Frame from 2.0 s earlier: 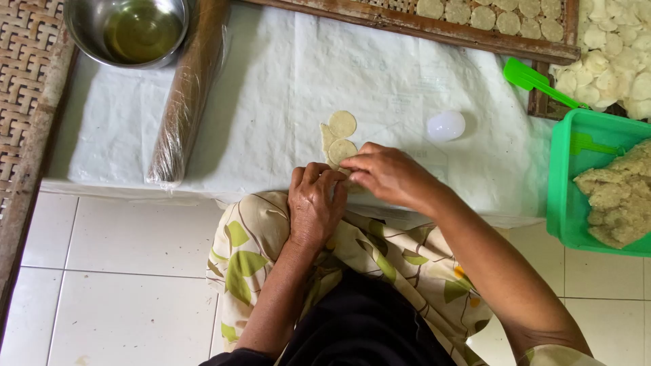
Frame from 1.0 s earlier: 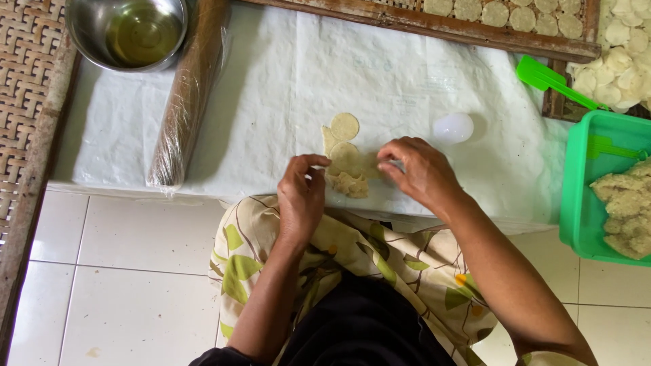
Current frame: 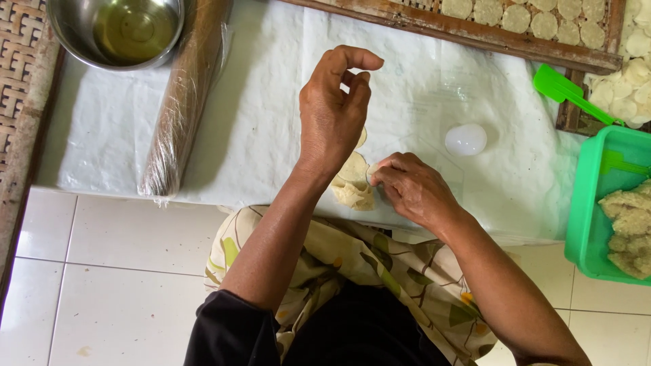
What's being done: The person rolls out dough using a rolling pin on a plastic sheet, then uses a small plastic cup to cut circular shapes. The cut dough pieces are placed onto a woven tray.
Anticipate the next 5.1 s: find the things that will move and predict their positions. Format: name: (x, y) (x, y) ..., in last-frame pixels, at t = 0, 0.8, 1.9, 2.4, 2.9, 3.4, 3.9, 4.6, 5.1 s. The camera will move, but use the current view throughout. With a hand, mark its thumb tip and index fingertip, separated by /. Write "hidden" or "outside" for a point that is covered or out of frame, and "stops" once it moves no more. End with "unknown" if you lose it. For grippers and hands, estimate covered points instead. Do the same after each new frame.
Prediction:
round dough disc: (373, 175) (431, 149) outside outside outside stops
round dough disc: (361, 136) (361, 136) (361, 136) (361, 136) (361, 136) (361, 136) (361, 136) (349, 128) (348, 129)
left hand: (362, 84)/(376, 67) (371, 75)/(383, 60) (380, 78)/(395, 67) (382, 82)/(392, 69) (380, 79)/(386, 68) (327, 53)/(328, 35) (314, 47)/(312, 25) (321, 52)/(324, 32) (322, 52)/(325, 32)
right hand: (389, 184)/(377, 183) (445, 142)/(445, 123) outside outside outside outside (368, 135)/(366, 127) (361, 125)/(353, 125) (359, 137)/(365, 133)

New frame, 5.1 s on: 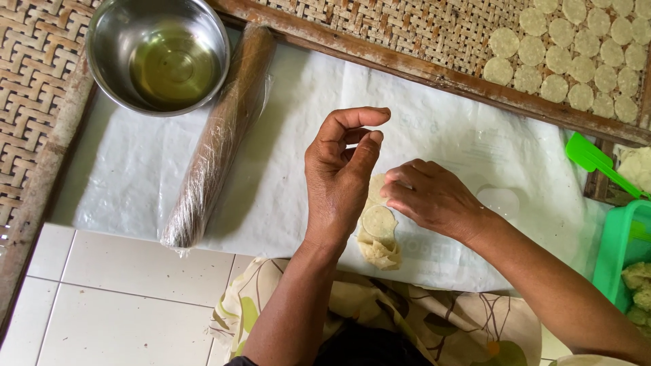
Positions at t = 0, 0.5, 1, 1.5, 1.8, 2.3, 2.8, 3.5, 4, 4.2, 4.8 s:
round dough disc: (377, 188) (382, 183) (391, 177) (502, 17) outside (529, 14) (529, 19) (498, 18) stops
left hand: (376, 135)/(383, 119) (381, 135)/(388, 119) (388, 141)/(392, 122) (396, 154)/(406, 140) (402, 157)/(408, 144) (404, 161)/(410, 149) (404, 164)/(412, 152) (389, 149)/(391, 134) (362, 145)/(365, 125) (361, 144)/(364, 125) (357, 143)/(361, 121)
right hand: (388, 198)/(394, 194) (396, 182)/(392, 176) (410, 168)/(398, 158) (531, 11)/outside outside (557, 10)/outside (555, 23)/outside (585, 12)/(568, 3) (404, 215)/(388, 181) (395, 214)/(379, 184) (364, 207)/(353, 179)

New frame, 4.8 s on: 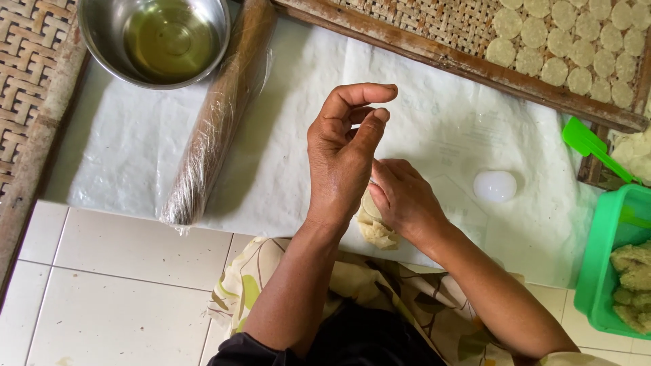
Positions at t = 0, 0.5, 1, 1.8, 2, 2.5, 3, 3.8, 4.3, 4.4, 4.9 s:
crumpled dough scrap: (376, 230) (371, 226) (378, 229) (371, 222) (399, 231) (416, 217) (419, 213) (418, 210) (409, 202) (418, 213) (434, 206)
right hand: (374, 188)/(365, 160) (367, 228)/(353, 183) (411, 244)/(409, 201) (366, 250)/(355, 218) (400, 241)/(396, 213) (438, 212)/(439, 183) (423, 228)/(423, 194) (421, 209)/(422, 186) (397, 209)/(397, 204) (414, 217)/(413, 207) (424, 207)/(429, 186)

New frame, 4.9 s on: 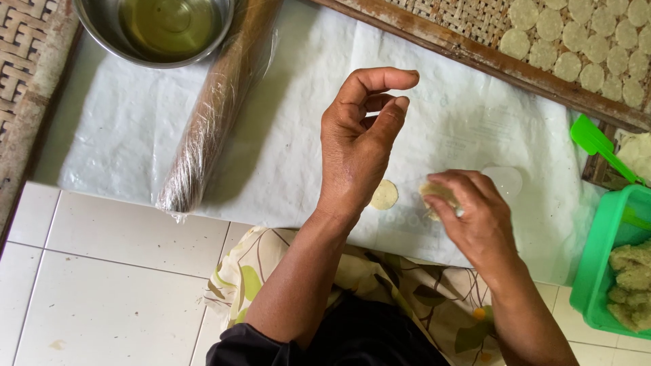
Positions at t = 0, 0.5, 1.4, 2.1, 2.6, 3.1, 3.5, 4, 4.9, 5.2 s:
round dough disc: (384, 194) (382, 197) (396, 185) (570, 29) outside outside outside outside outside outside
crumpled dough scrap: (437, 198) (449, 190) stops
left hand: (404, 106)/(411, 84) (409, 105)/(416, 83) (414, 107)/(424, 84) (438, 114)/(450, 94) (433, 128)/(444, 118) (428, 132)/(439, 121) (430, 134)/(441, 121) (431, 134)/(442, 123) (424, 141)/(434, 132) (421, 139)/(432, 130)
right hand: (428, 199)/(433, 177) (385, 206)/(386, 193) (406, 184)/(397, 173) (619, 24)/outside outside outside outside outside outside outside

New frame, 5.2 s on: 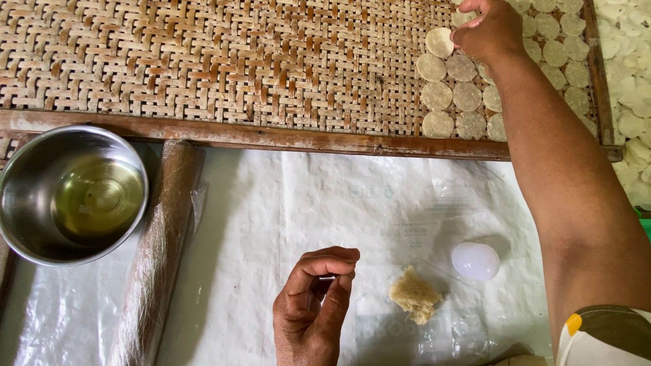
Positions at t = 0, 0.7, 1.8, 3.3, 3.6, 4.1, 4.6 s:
round dough disc: (439, 42) (437, 55) stops
crumpled dough scrap: (414, 295) (414, 295) (416, 284) (399, 273) stops
green plastic spatula: (635, 234) (635, 234) (635, 234) (635, 234) (583, 231) outside outside
left hand: (348, 283)/(351, 276) (346, 285)/(348, 278) (390, 292)/(401, 287) (358, 266)/(359, 261) (356, 258)/(353, 255) (334, 249)/(336, 245) (365, 257)/(360, 256)
right hand: (460, 39)/(464, 12) (471, 36)/(454, 22) (438, 283)/(422, 261) (579, 192)/(580, 171) (590, 238)/(593, 223) outside outside

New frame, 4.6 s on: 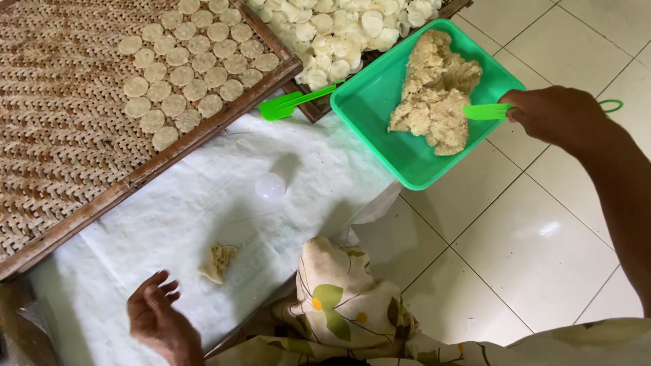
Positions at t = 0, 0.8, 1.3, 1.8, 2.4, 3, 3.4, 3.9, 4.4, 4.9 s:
green plastic spatula: (503, 111) (474, 113) (451, 129) (445, 138) (484, 130) (448, 141) (438, 147) (462, 131) (420, 144) (444, 152)
small dough chunk: hidden hidden hidden (430, 147) (430, 147) (424, 153) (413, 151) (426, 155) (419, 156) (426, 161)
left hand: (149, 285)/(157, 283) (398, 182)/(392, 189) (395, 181)/(400, 186) (402, 182)/(409, 189) (407, 183)/(410, 190) (406, 182)/(413, 189) (416, 185)/(421, 191) stops
right hand: (515, 116)/(515, 115) (495, 113)/(476, 109) (475, 128)/(460, 127) (468, 149)/(459, 141) (515, 125)/(493, 120) (463, 153)/(453, 147) (442, 154)/(443, 154) (472, 135)/(488, 135) (445, 148)/(444, 145) (460, 156)/(462, 151)

